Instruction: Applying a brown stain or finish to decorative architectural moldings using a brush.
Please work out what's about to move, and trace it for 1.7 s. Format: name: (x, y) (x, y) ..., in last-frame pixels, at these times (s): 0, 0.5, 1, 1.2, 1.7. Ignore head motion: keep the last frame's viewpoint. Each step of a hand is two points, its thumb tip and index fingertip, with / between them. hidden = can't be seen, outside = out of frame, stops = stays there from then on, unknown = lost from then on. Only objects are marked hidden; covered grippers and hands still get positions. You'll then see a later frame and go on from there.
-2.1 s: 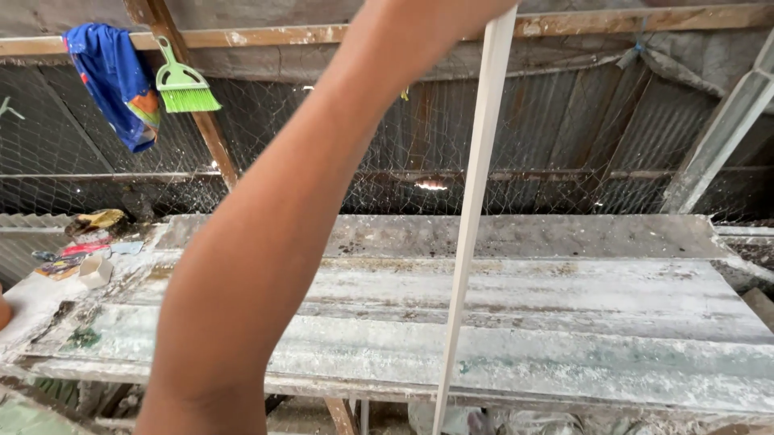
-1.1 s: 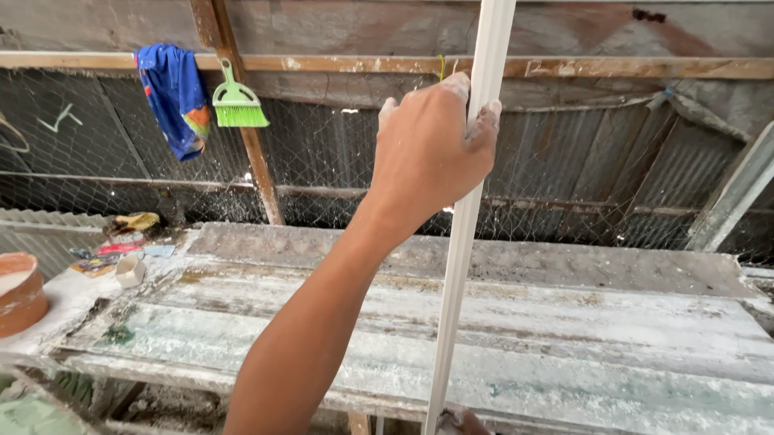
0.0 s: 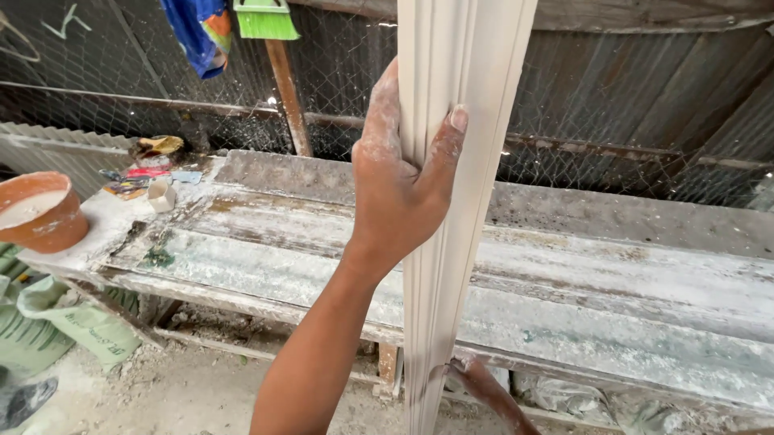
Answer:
white plaster cornice molding: (457, 217) (263, 204) outside outside outside
left hand: (458, 115)/(413, 59) (11, 108)/outside outside outside unknown
right hand: (445, 367)/(446, 374) (339, 366)/(339, 362) (165, 374)/(158, 376) (89, 376)/(84, 378) outside

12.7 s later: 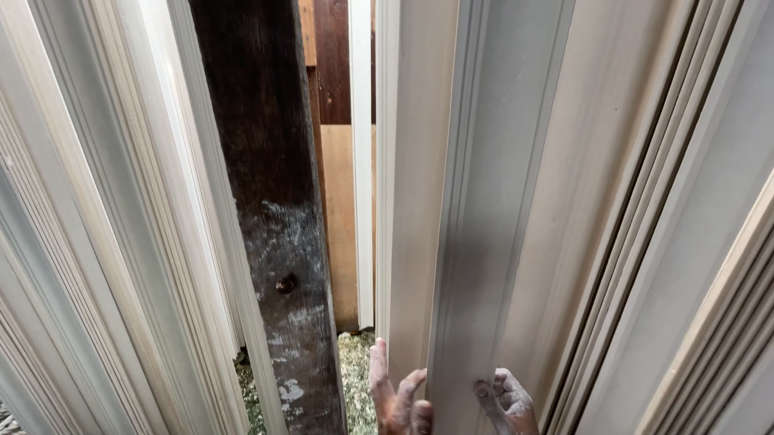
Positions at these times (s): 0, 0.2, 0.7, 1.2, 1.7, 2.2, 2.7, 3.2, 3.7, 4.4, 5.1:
white plaster cornice molding: (490, 205) (485, 226) (426, 253) hidden hidden hidden hidden hidden hidden hidden hidden
left hand: (425, 390)/(421, 367) (426, 409)/(417, 399) outside outside unknown
right hand: (478, 390)/(482, 383) (478, 408)/(479, 393) outside outside unknown

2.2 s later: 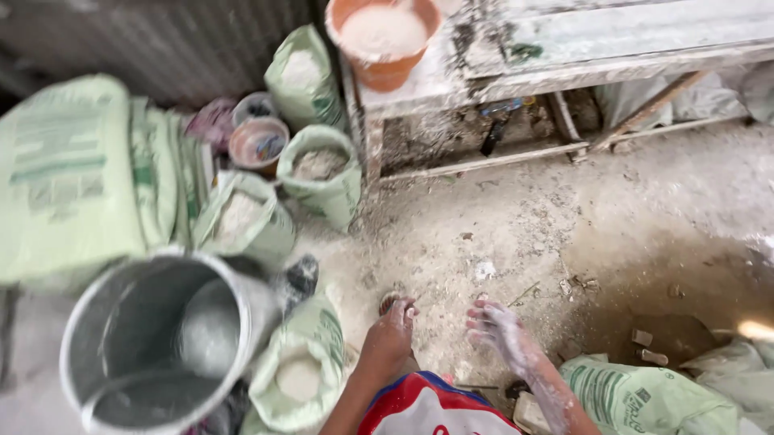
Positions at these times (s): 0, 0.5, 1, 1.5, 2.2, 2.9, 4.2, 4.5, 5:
left hand: (408, 312)/(411, 301) (467, 173)/(461, 188) (549, 75)/(539, 62) outside outside outside (533, 37)/(536, 27) (527, 43)/(531, 37) (543, 29)/(548, 26)
right hand: (487, 306)/(473, 303) (575, 225)/(562, 222) (656, 110)/(643, 113) (648, 10)/(641, 11) outside outside (664, 11)/(662, 34) stops

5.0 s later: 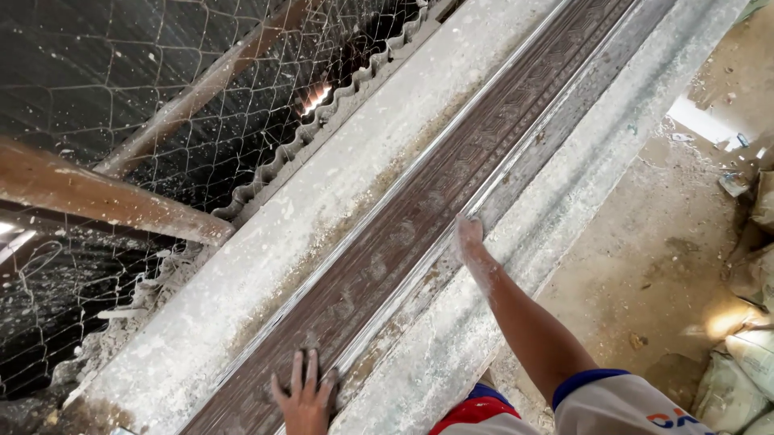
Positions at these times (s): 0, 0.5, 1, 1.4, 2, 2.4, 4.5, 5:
long brown patterned mold with gray back: (450, 179) (453, 189) (408, 226) (357, 302) (360, 329) (454, 171) stops
long pale green plaster-dusted mold: (574, 187) (574, 187) (574, 187) (574, 187) (574, 187) (486, 310) (552, 205) (503, 131)
left hand: (329, 384)/(333, 373) (334, 382)/(339, 369) (332, 388)/(337, 370) (222, 430)/outside (240, 433)/outside outside/(337, 416) unknown
right hand: (454, 211)/(470, 216) (448, 209)/(465, 208) (397, 257)/(400, 229) (395, 252)/(398, 226) (402, 250)/(406, 225) (497, 262)/(513, 237) (649, 121)/(626, 116) (592, 63)/(571, 55)

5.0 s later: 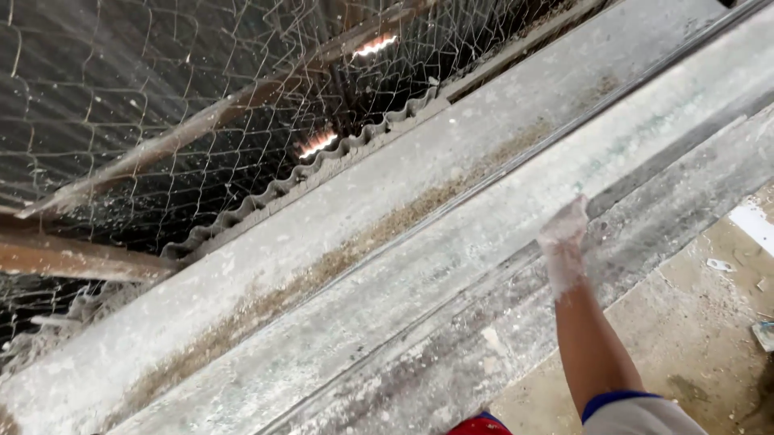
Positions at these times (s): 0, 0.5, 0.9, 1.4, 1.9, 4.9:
long pale green plaster-dusted mold: (484, 230) (422, 173) (400, 180) (319, 232) (319, 230) (458, 144)
long gray speckled mold: (532, 302) (532, 302) (532, 302) (532, 302) (532, 302) (550, 235)
right hand: (583, 194)/(565, 177) (517, 141)/(497, 140) (497, 179)/(475, 159) (404, 148)/(391, 125) unknown

